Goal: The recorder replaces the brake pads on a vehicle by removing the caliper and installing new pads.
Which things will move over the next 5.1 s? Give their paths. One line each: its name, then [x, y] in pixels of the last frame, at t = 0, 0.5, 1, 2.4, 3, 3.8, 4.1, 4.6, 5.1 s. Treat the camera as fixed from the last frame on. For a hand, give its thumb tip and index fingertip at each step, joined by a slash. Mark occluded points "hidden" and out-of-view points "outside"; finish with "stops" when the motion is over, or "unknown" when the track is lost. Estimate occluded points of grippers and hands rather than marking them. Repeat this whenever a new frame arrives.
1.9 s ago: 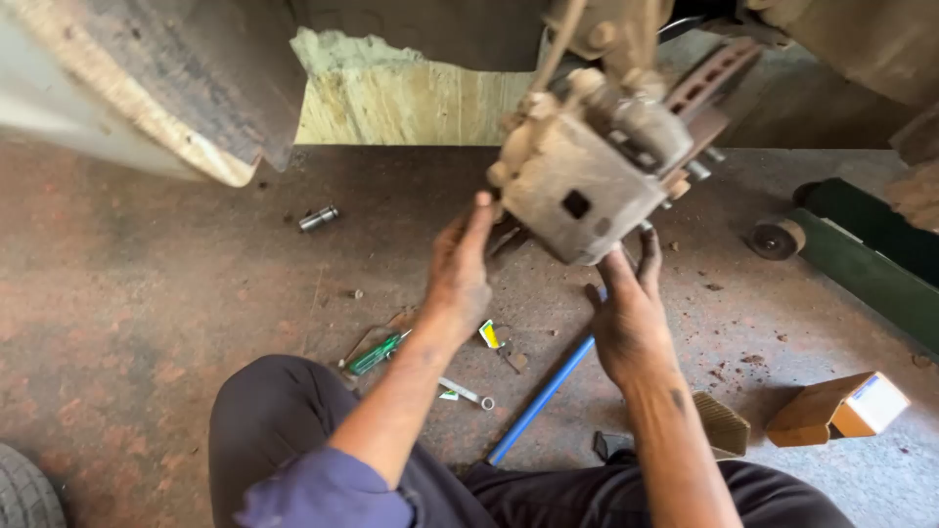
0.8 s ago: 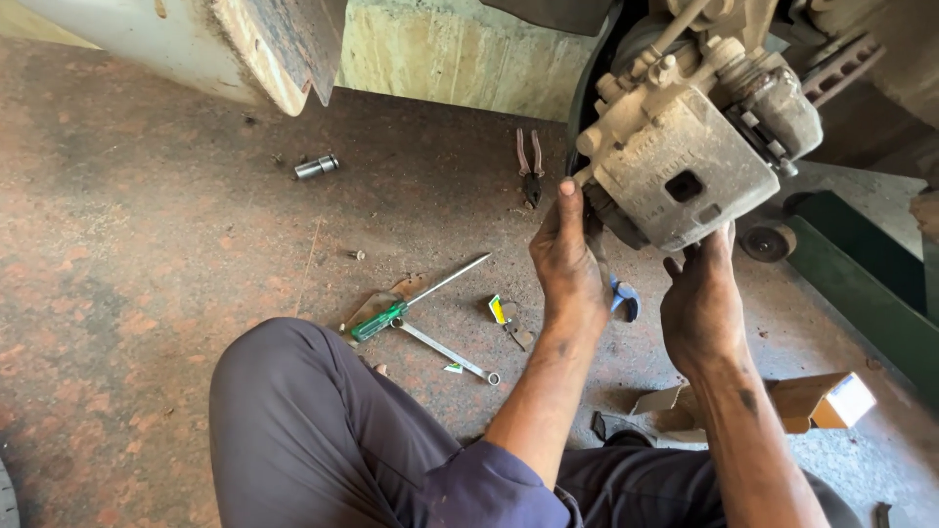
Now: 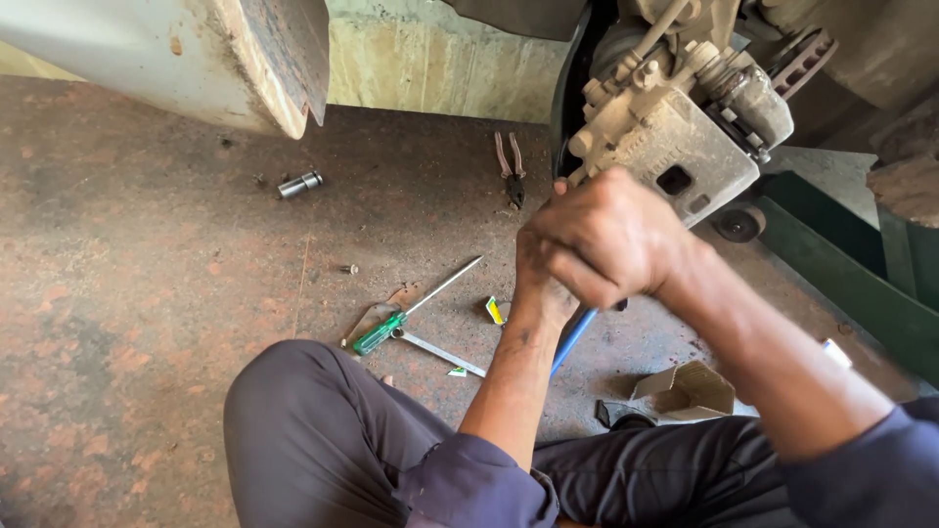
small caliper bolt: [351, 270] [351, 270] [351, 270] hidden [529, 219] hidden hidden hidden [553, 166]
left hand: [554, 203]/[583, 229] [556, 193]/[570, 194] [555, 190]/[573, 192] [387, 256]/[384, 251] [517, 219]/[534, 220] [552, 197]/[583, 182] [552, 189]/[582, 193] [554, 194]/[573, 188] [554, 195]/[574, 199]
right hand: [554, 272]/[550, 272] [518, 375]/[522, 366] [584, 358]/[577, 371] [537, 329]/[531, 318] [553, 234]/[544, 216] [560, 175]/[580, 165] [555, 161]/[574, 165] [560, 166]/[585, 157] [533, 175]/[573, 163]

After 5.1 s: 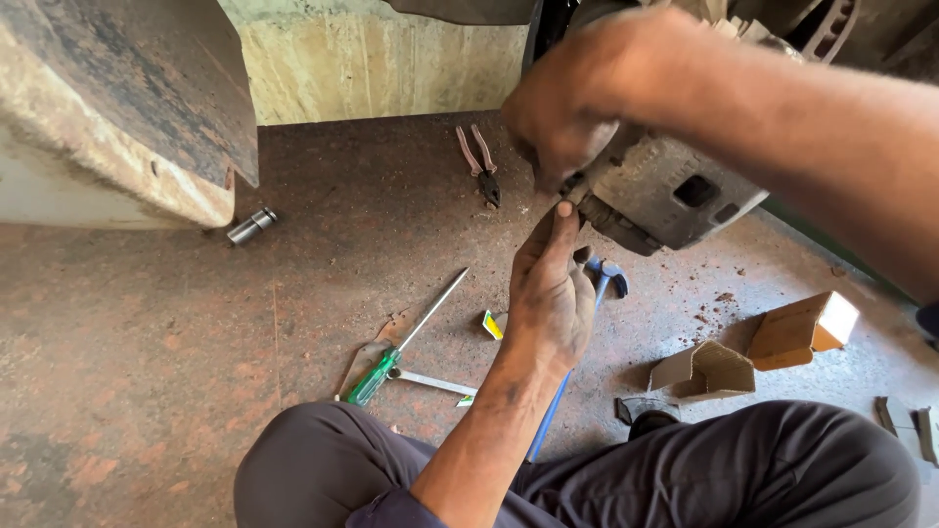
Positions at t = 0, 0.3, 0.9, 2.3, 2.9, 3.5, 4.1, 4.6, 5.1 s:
green-handled screwdriver: [405, 342] [405, 342] hidden [640, 322] [646, 332] [632, 329] [635, 328] [622, 325] [622, 330]
left hand: [562, 214]/[584, 213] [559, 227]/[571, 212] [543, 188]/[557, 175] [565, 196]/[573, 181] [567, 194]/[574, 178] [569, 195]/[577, 179] [570, 196]/[576, 179] [559, 192]/[568, 188] [549, 193]/[563, 181]
right hand: [538, 198]/[582, 174] [533, 204]/[588, 187] [474, 393]/[462, 382] [580, 368]/[570, 361] [591, 358]/[578, 337] [580, 366]/[564, 349] [584, 362]/[569, 343] [571, 361]/[560, 347] [572, 360]/[561, 346]

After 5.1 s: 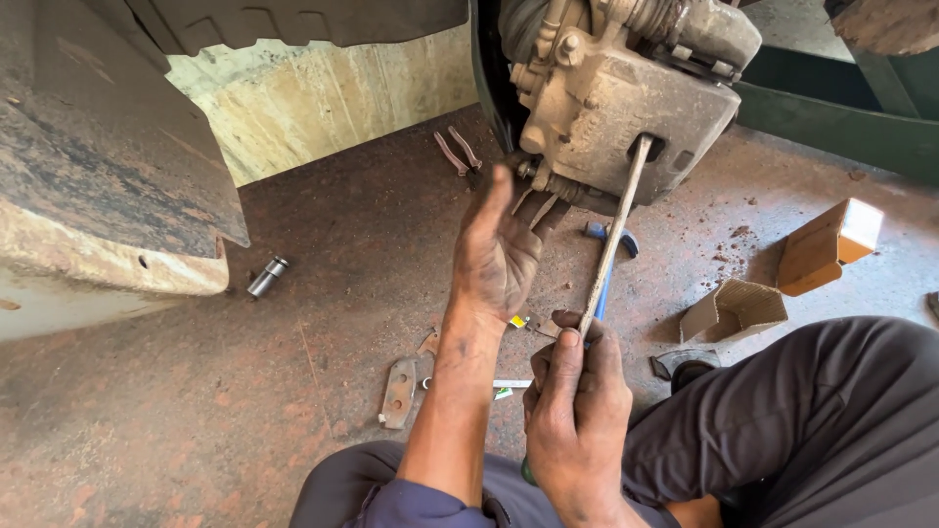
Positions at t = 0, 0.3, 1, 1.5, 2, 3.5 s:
green-handled screwdriver: [593, 301] [594, 299] [595, 306] [583, 306] [570, 308] [588, 316]
dark grey brake pad: [682, 362] [682, 362] [682, 362] [682, 362] [682, 362] [731, 254]
left hand: [504, 180]/[517, 164] [517, 176]/[521, 162] [524, 178]/[535, 162] [516, 180]/[527, 166] [520, 171]/[520, 163] [612, 306]/[597, 280]
right hand: [564, 337]/[552, 326] [563, 339]/[552, 326] [565, 338]/[553, 326] [558, 339]/[548, 325] [560, 358]/[547, 353] [706, 277]/[711, 262]

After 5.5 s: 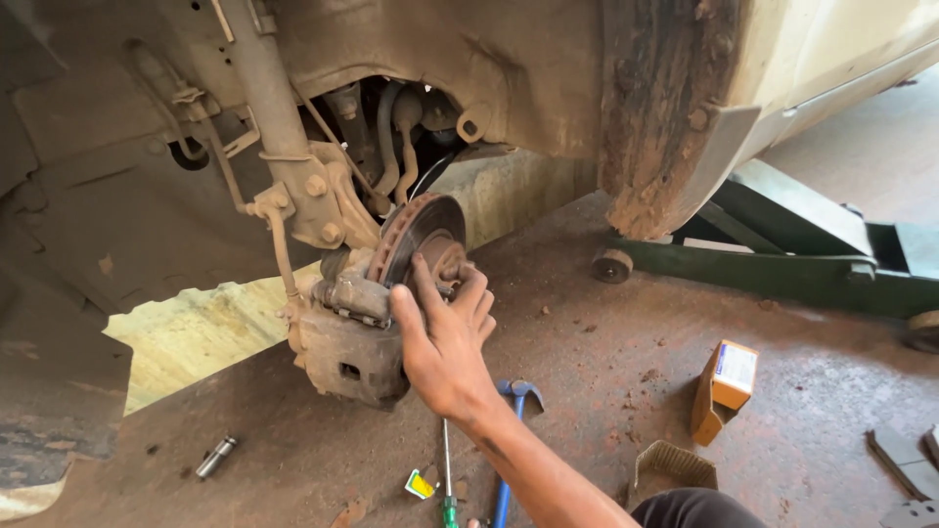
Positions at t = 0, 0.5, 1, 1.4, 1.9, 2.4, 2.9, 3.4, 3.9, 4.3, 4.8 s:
silver ring spanner: outside outside outside outside outside outside outside outside [397, 525] outside [439, 527]
dark grey brake pad: hidden hidden hidden [472, 505] outside [474, 482] [572, 425] [536, 431] stops
right hand: [400, 293]/[419, 255] [408, 295]/[432, 235] [417, 297]/[433, 240] [423, 303]/[440, 242] [468, 402]/[498, 331] [493, 474]/[484, 443] [565, 430]/[593, 400] outside/[402, 511] outside [473, 522]/outside outside/[479, 510]

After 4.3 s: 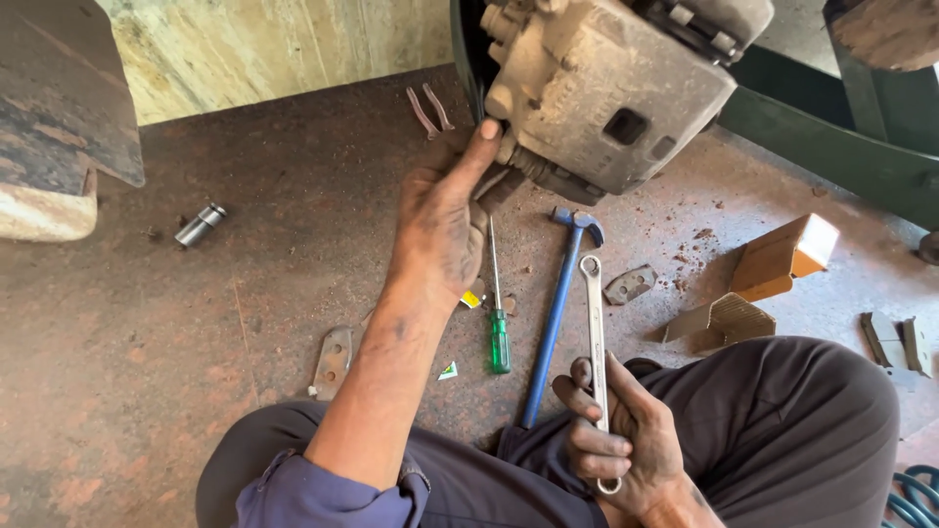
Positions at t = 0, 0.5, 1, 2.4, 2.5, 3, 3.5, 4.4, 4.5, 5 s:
silver ring spanner: [599, 370] [573, 357] [538, 356] [502, 360] stops
dark grey brake pad: [629, 285] [629, 285] [629, 285] [617, 273] [627, 285] [682, 292] [595, 303] [612, 316] stops
grey metal brake caliper: [616, 97] [616, 97] [616, 97] [616, 97] [616, 97] [616, 97] [616, 97] [616, 97] [616, 97] [556, 77]
left hand: [490, 143]/[491, 146] [486, 138]/[491, 125] [479, 142]/[484, 132] [597, 264]/[595, 252] [628, 254]/[631, 244] [700, 261]/[705, 250] [589, 269]/[585, 271] [441, 264]/[437, 272] [397, 223]/[410, 227] [451, 76]/[420, 64]
right hand: [610, 358]/[587, 380] [573, 369]/[565, 350] [533, 361]/[540, 329] [657, 275]/[619, 284] [673, 290]/[634, 297] [716, 301]/[675, 301] [898, 302]/[828, 289] [658, 308]/[636, 296] [551, 354]/[529, 335] [497, 364]/[491, 329]

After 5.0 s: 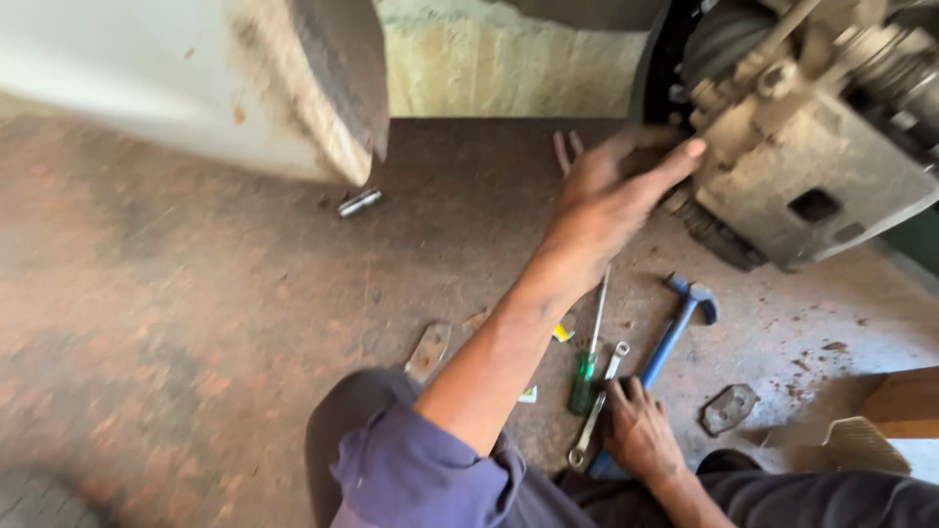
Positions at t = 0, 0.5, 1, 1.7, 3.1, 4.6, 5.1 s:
silver ring spanner: [599, 403] [599, 403] [599, 403] [668, 389] [911, 356] [724, 68] [757, 74]
grey metal brake caliper: [807, 169] [849, 179] stops
left hand: [704, 149]/[655, 130] [680, 192]/[677, 196] [678, 206]/[703, 192] [696, 201]/[714, 187] [675, 205]/[681, 193] [659, 210]/[668, 189] [664, 201]/[664, 195]
right hand: [604, 417]/[605, 379] [611, 413]/[615, 381] [651, 382]/[651, 360] [670, 383]/[658, 386] [846, 348]/[810, 333] [705, 87]/[710, 90] [771, 49]/[770, 29]

